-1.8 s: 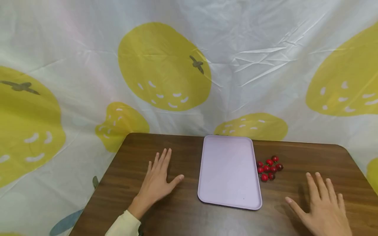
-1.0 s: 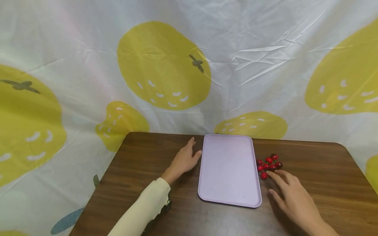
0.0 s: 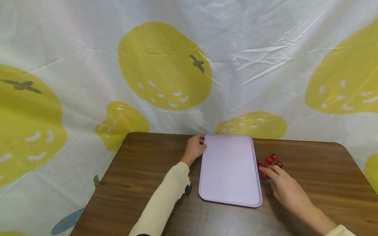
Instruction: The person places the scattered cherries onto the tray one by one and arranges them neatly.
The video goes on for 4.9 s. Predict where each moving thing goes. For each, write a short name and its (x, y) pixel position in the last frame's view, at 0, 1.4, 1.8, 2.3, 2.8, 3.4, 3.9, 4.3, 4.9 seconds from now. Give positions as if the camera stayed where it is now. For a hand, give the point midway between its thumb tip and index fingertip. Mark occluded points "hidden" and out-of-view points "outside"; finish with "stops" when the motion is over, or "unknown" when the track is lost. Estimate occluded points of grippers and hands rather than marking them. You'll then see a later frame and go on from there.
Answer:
red cherry: (265, 176) (250, 160) (228, 151) (222, 141) (221, 141) stops
right hand: (263, 170) (247, 158) (228, 150) (222, 141) (219, 142) (219, 140) (222, 148) (238, 156) (266, 167)

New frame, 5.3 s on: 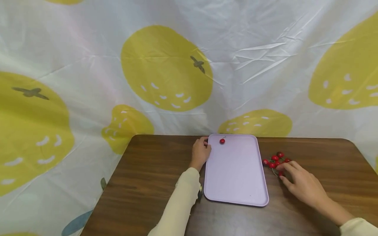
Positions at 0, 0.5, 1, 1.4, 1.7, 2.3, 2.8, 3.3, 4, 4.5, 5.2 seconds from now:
dark red cherry: (281, 174) (278, 174) (264, 165) (252, 159) (242, 154) (232, 140) (230, 140) (227, 142) stops
right hand: (275, 170) (273, 171) (259, 164) (248, 157) (239, 152) (228, 141) (227, 140) (229, 141) (271, 157) (287, 156) (282, 157)

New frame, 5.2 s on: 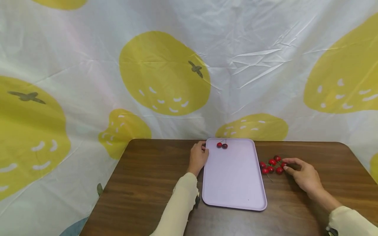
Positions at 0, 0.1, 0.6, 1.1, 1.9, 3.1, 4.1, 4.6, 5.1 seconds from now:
dark red cherry: (284, 165) (284, 165) (282, 162) (254, 155) (232, 147) stops
right hand: (279, 161) (280, 161) (277, 160) (252, 153) (232, 146) (232, 144) (270, 157) (276, 165) (274, 166)

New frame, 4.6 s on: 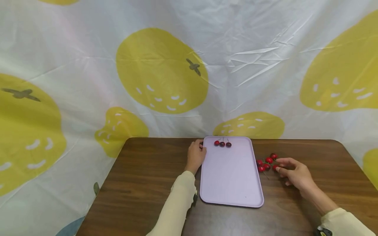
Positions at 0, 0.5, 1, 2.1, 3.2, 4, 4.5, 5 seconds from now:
red cherry: (276, 168) (276, 168) (278, 168) (252, 155) (218, 151) stops
right hand: (273, 162) (271, 164) (272, 165) (248, 153) (218, 150) (217, 150) (220, 151) (249, 146)

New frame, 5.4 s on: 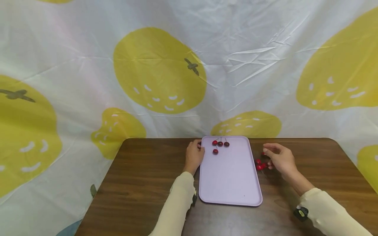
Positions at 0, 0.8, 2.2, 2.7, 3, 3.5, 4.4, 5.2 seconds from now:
red cherry: hidden (265, 154) (251, 152) (231, 152) (224, 154) stops
right hand: (261, 145) (264, 150) (249, 150) (231, 150) (224, 152) (222, 152) (246, 152) (264, 162)

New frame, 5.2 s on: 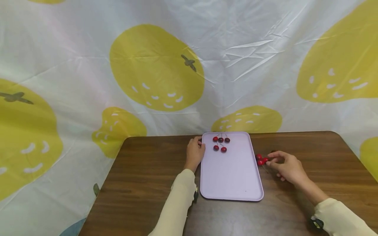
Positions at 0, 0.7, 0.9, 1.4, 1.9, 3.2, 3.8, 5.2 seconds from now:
red cherry: (266, 161) (265, 160) (266, 159) (271, 155) (269, 159) (231, 150) stops
right hand: (265, 158) (262, 157) (263, 158) (265, 153) (263, 157) (230, 148) (230, 147) (271, 148)

